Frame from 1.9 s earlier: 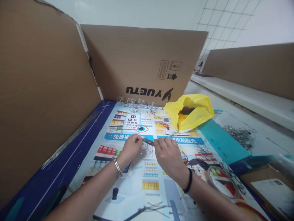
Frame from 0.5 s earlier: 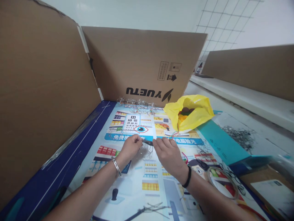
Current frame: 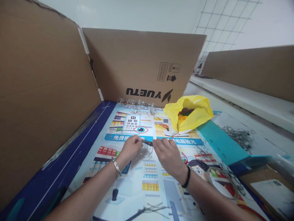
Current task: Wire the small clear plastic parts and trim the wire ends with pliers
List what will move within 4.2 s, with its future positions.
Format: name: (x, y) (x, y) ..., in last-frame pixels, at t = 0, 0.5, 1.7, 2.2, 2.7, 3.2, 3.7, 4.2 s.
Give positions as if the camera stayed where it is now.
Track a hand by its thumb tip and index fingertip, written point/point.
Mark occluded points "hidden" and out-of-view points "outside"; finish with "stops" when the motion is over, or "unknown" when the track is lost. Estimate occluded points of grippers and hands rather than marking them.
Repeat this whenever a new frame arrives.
right hand: (158, 147)/(153, 141) (158, 147)/(154, 143) (157, 148)/(155, 145) (158, 150)/(157, 149) (158, 148)/(156, 146) (157, 148)/(155, 146) (158, 148)/(156, 148) (159, 150)/(156, 151)

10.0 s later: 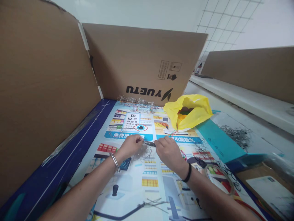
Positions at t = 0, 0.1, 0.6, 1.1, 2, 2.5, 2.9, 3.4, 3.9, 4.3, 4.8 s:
small pliers: (152, 144) (152, 144) (151, 144) (152, 145) (152, 145) (154, 145) (155, 143) (158, 143) hidden hidden hidden
right hand: (157, 146)/(156, 145) (157, 146)/(156, 145) (158, 146)/(155, 145) (158, 147)/(157, 148) (158, 147)/(157, 148) (159, 149)/(158, 151) (160, 146)/(158, 145) (160, 145)/(162, 146) (150, 151)/(147, 142) (151, 148)/(148, 146) (153, 142)/(149, 144)

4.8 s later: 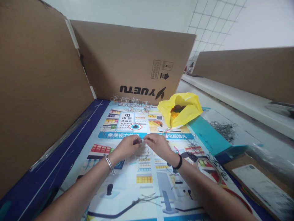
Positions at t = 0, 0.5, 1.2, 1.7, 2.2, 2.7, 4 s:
left hand: (138, 145)/(142, 145) (138, 147)/(144, 143) (139, 143)/(142, 145) (137, 140)/(138, 143) (138, 140)/(139, 143) (140, 139)/(140, 143) (138, 143)/(142, 143)
right hand: (147, 140)/(143, 142) (147, 141)/(144, 143) (146, 142)/(143, 142) (149, 147)/(148, 148) (149, 144)/(147, 146) (149, 144)/(143, 144) (147, 144)/(145, 147)

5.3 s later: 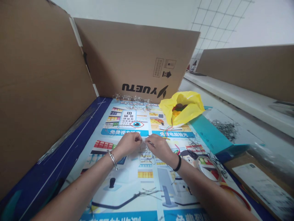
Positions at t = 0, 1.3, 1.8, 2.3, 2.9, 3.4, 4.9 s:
left hand: (139, 142)/(141, 144) (140, 140)/(144, 141) stops

